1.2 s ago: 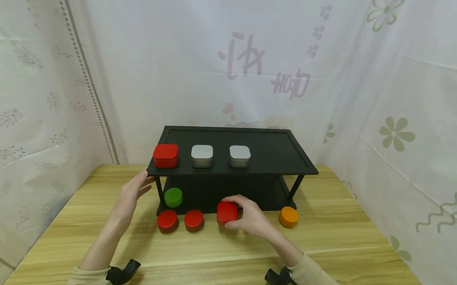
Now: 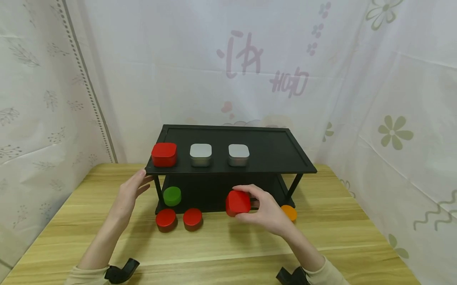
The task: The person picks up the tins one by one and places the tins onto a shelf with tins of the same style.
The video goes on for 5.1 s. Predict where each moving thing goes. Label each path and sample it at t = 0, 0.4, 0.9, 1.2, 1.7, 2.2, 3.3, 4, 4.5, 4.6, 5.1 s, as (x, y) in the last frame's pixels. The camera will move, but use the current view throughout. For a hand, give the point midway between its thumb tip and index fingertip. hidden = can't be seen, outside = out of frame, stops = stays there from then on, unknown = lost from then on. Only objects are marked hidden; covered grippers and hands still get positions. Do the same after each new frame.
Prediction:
red square tin: (238, 203) (241, 200) (245, 194) (250, 190) (265, 179) (277, 169) (279, 156) (276, 154) stops
right hand: (229, 204) (232, 200) (237, 194) (243, 190) (259, 178) (271, 168) (273, 153) (269, 152) (270, 154) (270, 153) (274, 152)

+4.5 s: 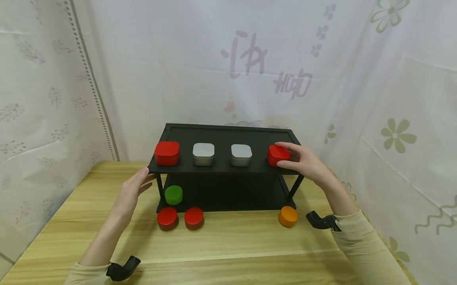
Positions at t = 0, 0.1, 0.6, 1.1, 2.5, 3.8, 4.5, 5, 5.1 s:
right hand: (272, 154) (272, 154) (277, 153) (281, 156) (282, 171) (236, 197) (218, 200) (206, 205) (204, 205)

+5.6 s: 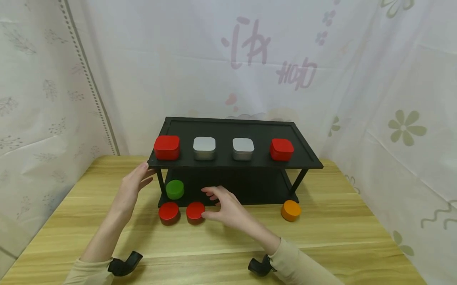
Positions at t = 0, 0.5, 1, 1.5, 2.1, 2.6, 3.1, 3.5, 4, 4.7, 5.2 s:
red round tin: (196, 212) (196, 212) (195, 212) (195, 212) (197, 211) (202, 203) (204, 194) (204, 190) stops
right hand: (195, 203) (188, 208) (188, 213) (188, 215) (189, 213) (194, 204) (196, 195) (195, 191) stops

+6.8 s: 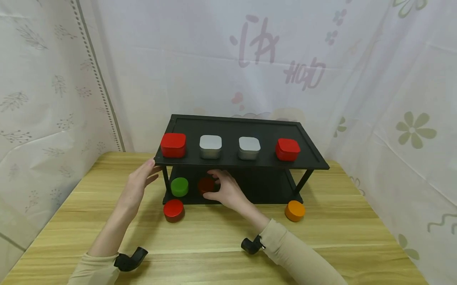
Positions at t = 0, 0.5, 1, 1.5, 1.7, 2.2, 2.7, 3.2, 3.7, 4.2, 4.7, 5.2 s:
red round tin: (174, 210) (174, 210) (174, 210) (174, 210) (174, 210) (174, 210) (174, 210) (174, 210) (174, 210) (174, 210) (178, 207) (188, 202)
right hand: (199, 184) (199, 182) (193, 184) (185, 189) (182, 192) (176, 197) (171, 202) (166, 208) (164, 210) (165, 211) (169, 209) (179, 204)

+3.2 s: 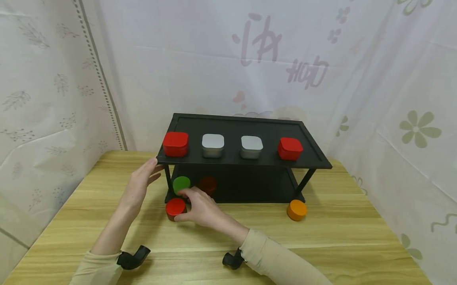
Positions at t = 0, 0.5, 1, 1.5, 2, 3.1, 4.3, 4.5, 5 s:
red round tin: (176, 209) (176, 209) (176, 208) (180, 206) (190, 201) (223, 187) (241, 182) stops
right hand: (168, 207) (167, 209) (168, 210) (171, 208) (181, 203) (216, 187) (233, 183) stops

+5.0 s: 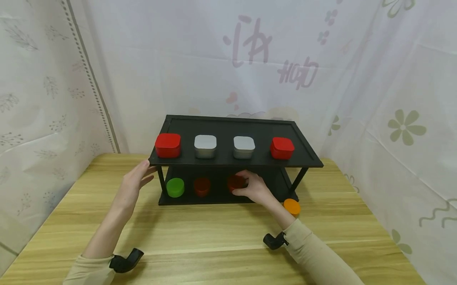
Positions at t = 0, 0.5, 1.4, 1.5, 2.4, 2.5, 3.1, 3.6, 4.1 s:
right hand: (229, 185) (228, 187) (229, 187) (229, 187) (240, 185) (241, 185) (259, 186) (275, 190) (283, 193)

